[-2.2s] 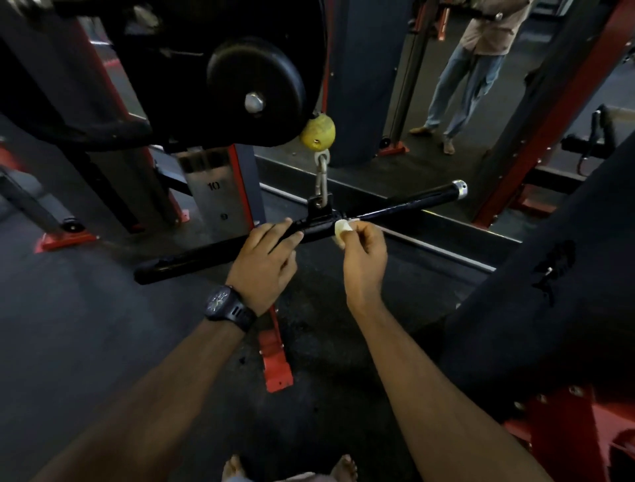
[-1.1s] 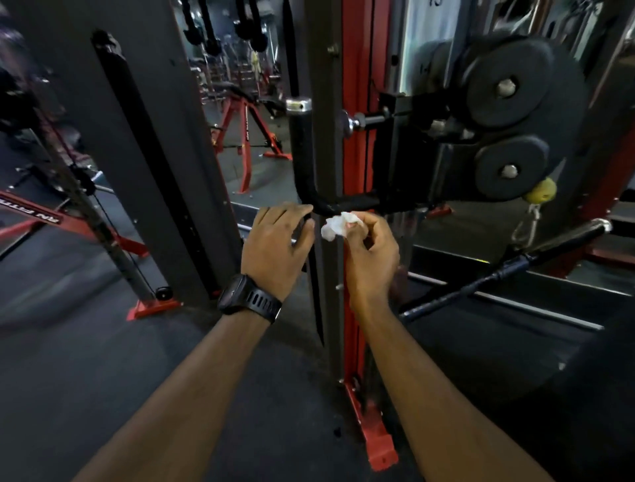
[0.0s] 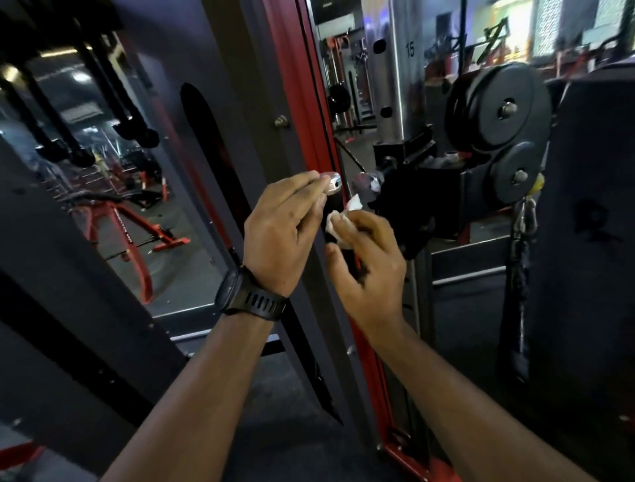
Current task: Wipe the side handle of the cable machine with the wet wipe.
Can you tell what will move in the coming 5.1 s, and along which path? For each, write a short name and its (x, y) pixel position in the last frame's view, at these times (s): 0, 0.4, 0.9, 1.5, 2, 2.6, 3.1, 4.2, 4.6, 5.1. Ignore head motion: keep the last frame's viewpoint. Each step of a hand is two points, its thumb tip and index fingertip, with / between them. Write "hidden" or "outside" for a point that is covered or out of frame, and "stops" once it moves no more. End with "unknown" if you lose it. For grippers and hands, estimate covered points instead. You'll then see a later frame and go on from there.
white wet wipe: (342, 219) (347, 238) (343, 192) (346, 232) (354, 266) (402, 246) (397, 266) (348, 246) (346, 236) (343, 225)
left hand: (315, 191)/(319, 173) (318, 188)/(318, 172) (315, 192)/(317, 174) (316, 199)/(316, 175) (323, 208)/(316, 179) stops
right hand: (339, 231)/(337, 212) (345, 247)/(345, 228) (347, 200)/(348, 194) (352, 257)/(348, 253) (360, 281)/(354, 271) (401, 257)/(392, 252) (387, 274)/(388, 266) (352, 248)/(346, 239) unknown

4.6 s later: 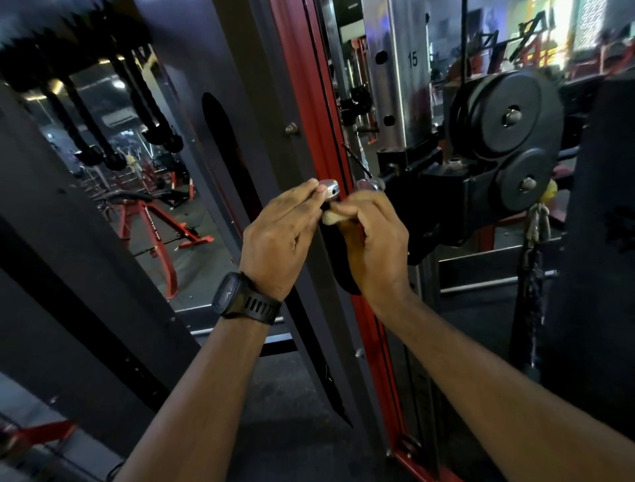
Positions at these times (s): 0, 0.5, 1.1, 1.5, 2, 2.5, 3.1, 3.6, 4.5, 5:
white wet wipe: (344, 242) (342, 231) (378, 290) (391, 267) (385, 260) (378, 259) (356, 222) (345, 180) (390, 256) (393, 256)

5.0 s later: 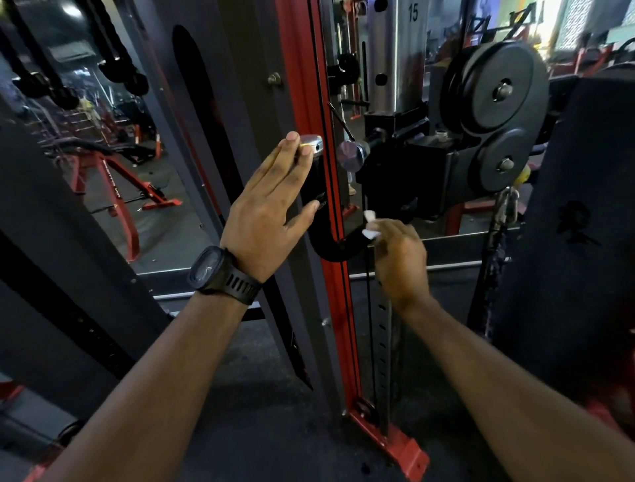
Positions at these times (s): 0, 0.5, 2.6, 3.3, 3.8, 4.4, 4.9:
white wet wipe: (370, 226) (376, 248) (315, 224) (339, 264) (365, 236) (331, 186) (331, 202)
left hand: (311, 198)/(299, 145) (310, 197)/(299, 145) (293, 165)/(298, 137) (300, 176)/(294, 137) (303, 181)/(295, 137) (304, 183)/(295, 140) (307, 194)/(303, 153)
right hand: (377, 243)/(366, 231) (359, 255)/(359, 246) (314, 232)/(301, 230) (325, 262)/(328, 255) (358, 235)/(363, 232) (328, 191)/(316, 187) (328, 224)/(319, 225)

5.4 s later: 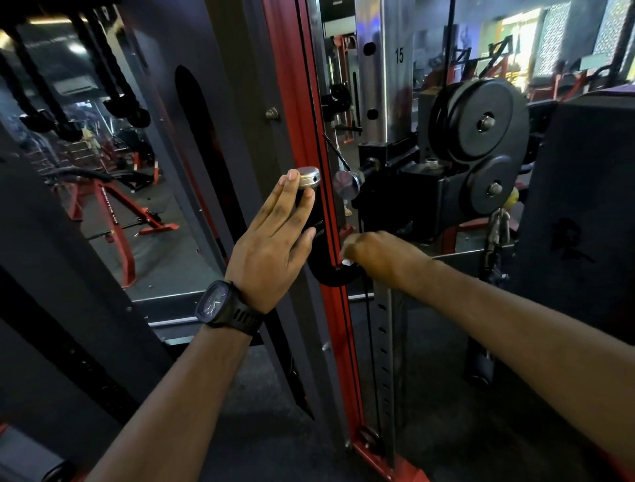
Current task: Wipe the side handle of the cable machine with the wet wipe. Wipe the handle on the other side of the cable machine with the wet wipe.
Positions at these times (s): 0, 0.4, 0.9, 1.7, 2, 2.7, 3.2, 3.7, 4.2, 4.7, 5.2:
white wet wipe: (347, 260) (349, 256) (332, 229) (327, 186) (327, 227) (363, 248) (341, 320) outside outside outside outside
left hand: (307, 223)/(301, 185) (307, 223)/(301, 184) (308, 223)/(300, 184) (308, 225)/(299, 184) (310, 237)/(302, 198) (316, 270)/(312, 232) (302, 323)/(296, 285) outside unknown
right hand: (367, 253)/(346, 249) (363, 256)/(342, 255) (328, 240)/(318, 237) (327, 191)/(310, 185) (332, 231)/(324, 219) (373, 269)/(366, 252) (343, 314)/(344, 330) outside outside outside outside

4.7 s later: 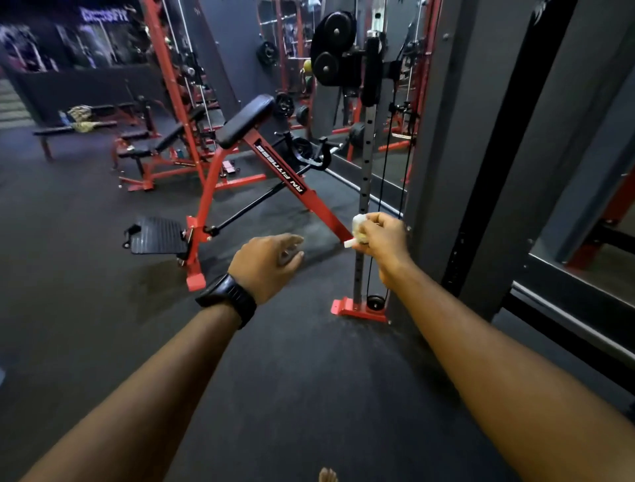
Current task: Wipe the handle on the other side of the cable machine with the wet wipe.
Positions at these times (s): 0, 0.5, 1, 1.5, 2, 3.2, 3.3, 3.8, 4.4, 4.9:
white wet wipe: (357, 231) (343, 147) (348, 112) (354, 97) (365, 94) (366, 85) (364, 88) (366, 91) (366, 86) (360, 72)
left hand: (301, 248)/(301, 236) (310, 152)/(313, 146) (338, 108)/(343, 102) (365, 97)/(368, 81) (362, 97)/(363, 77) stops
right hand: (356, 218)/(354, 221) (342, 139)/(345, 144) (349, 111)/(349, 110) (354, 96)/(359, 99) (361, 97)/(368, 95) (357, 91)/(368, 96) (357, 94)/(367, 99) (361, 101)/(365, 101) (360, 92)/(368, 96) (361, 71)/(365, 66)

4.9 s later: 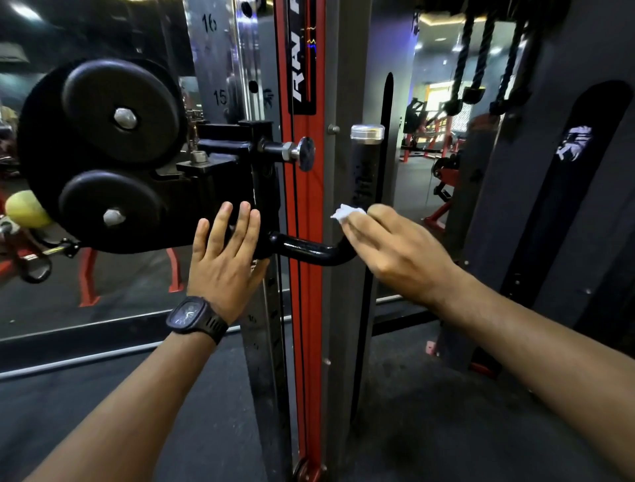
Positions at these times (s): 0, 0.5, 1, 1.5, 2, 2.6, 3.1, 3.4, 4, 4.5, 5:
white wet wipe: (346, 213) (349, 184) (359, 157) (354, 173) (350, 233) (315, 243) (299, 238) (313, 258) (292, 266) (293, 264) (316, 261)
right hand: (365, 211)/(355, 199) (361, 194)/(361, 170) (368, 164)/(372, 146) (360, 190)/(361, 170) (351, 236)/(352, 225) (322, 269)/(309, 261) (297, 266)/(287, 264) (316, 276)/(306, 273) (289, 267)/(292, 260) (307, 272)/(304, 261) (319, 272)/(319, 263)

